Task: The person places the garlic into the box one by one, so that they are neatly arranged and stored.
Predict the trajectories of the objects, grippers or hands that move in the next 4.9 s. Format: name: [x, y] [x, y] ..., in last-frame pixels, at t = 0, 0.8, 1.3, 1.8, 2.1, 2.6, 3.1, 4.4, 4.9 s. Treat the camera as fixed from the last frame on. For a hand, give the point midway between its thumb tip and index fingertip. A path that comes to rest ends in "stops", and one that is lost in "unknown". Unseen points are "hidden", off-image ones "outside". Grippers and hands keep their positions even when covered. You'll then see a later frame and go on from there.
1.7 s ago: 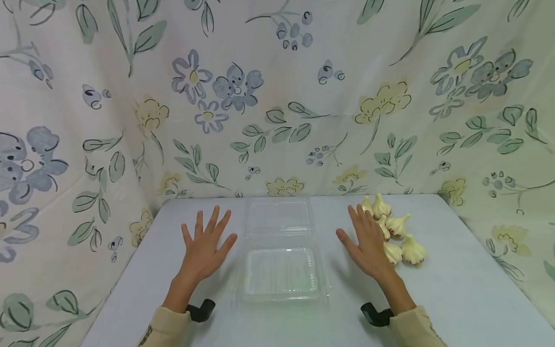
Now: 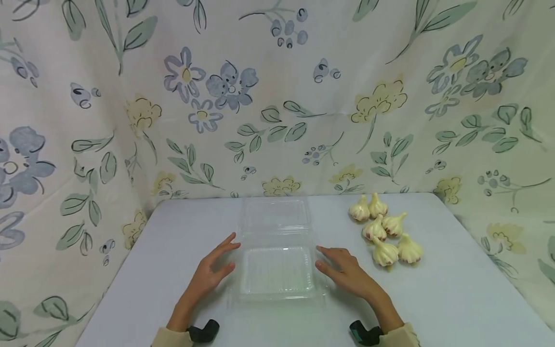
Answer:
right hand: [317, 257] [317, 257] [328, 248] [363, 234] [384, 232] [409, 232] [405, 236] [408, 240] [411, 234]

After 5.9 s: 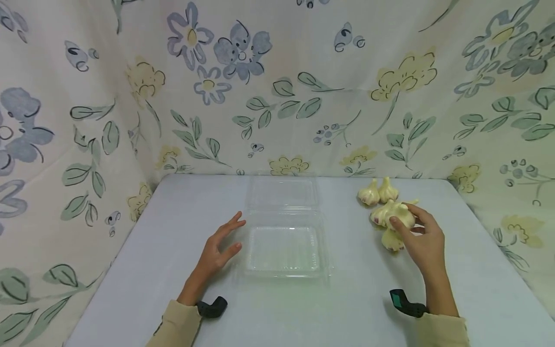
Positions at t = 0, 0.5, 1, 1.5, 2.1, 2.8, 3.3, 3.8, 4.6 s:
garlic bulb: [401, 217] [357, 216] [323, 223] [301, 229] [277, 228] [257, 231] stops
right hand: [399, 213] [354, 212] [318, 218] [295, 226] [268, 227] [247, 230] [250, 233] [250, 234] [257, 235]

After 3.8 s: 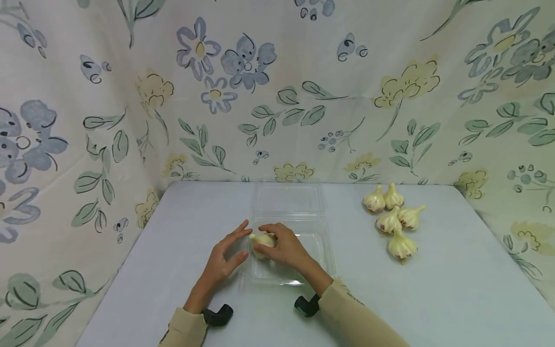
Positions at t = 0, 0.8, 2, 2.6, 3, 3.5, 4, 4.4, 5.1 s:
garlic bulb: [401, 246] [401, 246] [401, 246] [401, 246] [401, 246] [401, 246] [400, 244] [402, 242] [393, 231]
right hand: [255, 240] [262, 241] [266, 236] [335, 217] [377, 215] [392, 219] [401, 235] [401, 238] [395, 227]

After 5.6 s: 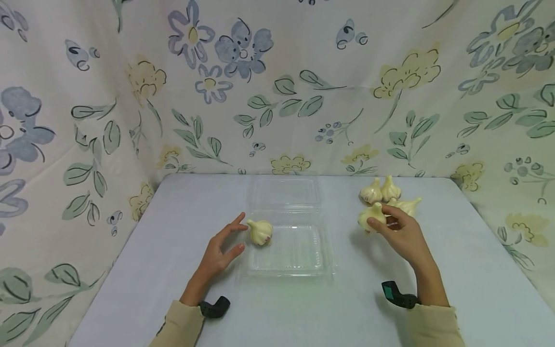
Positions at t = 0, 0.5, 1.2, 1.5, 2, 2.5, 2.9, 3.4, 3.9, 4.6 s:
garlic bulb: [372, 219] [351, 219] [302, 229] [279, 240] [267, 250] [264, 256] [262, 256] stops
right hand: [374, 214] [350, 215] [300, 225] [273, 239] [259, 250] [257, 254] [260, 254] [262, 255] [262, 253] [314, 223]

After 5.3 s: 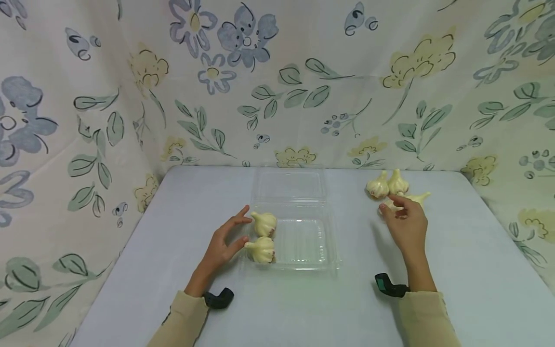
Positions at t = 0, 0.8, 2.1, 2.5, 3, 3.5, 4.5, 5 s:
garlic bulb: [389, 206] [391, 207] [370, 201] [354, 201] [330, 207] [310, 218] [289, 228] [288, 227]
right hand: [386, 202] [394, 207] [372, 203] [356, 203] [332, 210] [311, 220] [288, 230] [287, 230]

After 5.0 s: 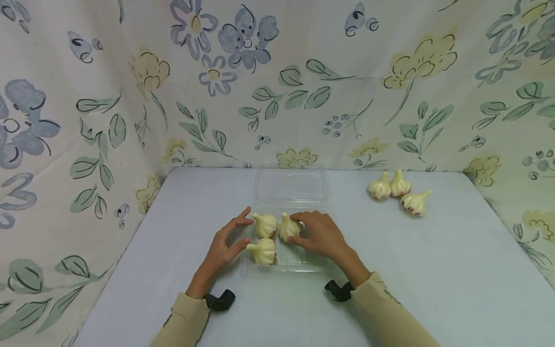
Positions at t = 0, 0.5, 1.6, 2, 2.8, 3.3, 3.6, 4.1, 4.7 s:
right hand: [288, 231] [287, 226] [344, 202] [391, 197] [421, 205] [426, 207] [425, 207] [422, 206] [418, 203]

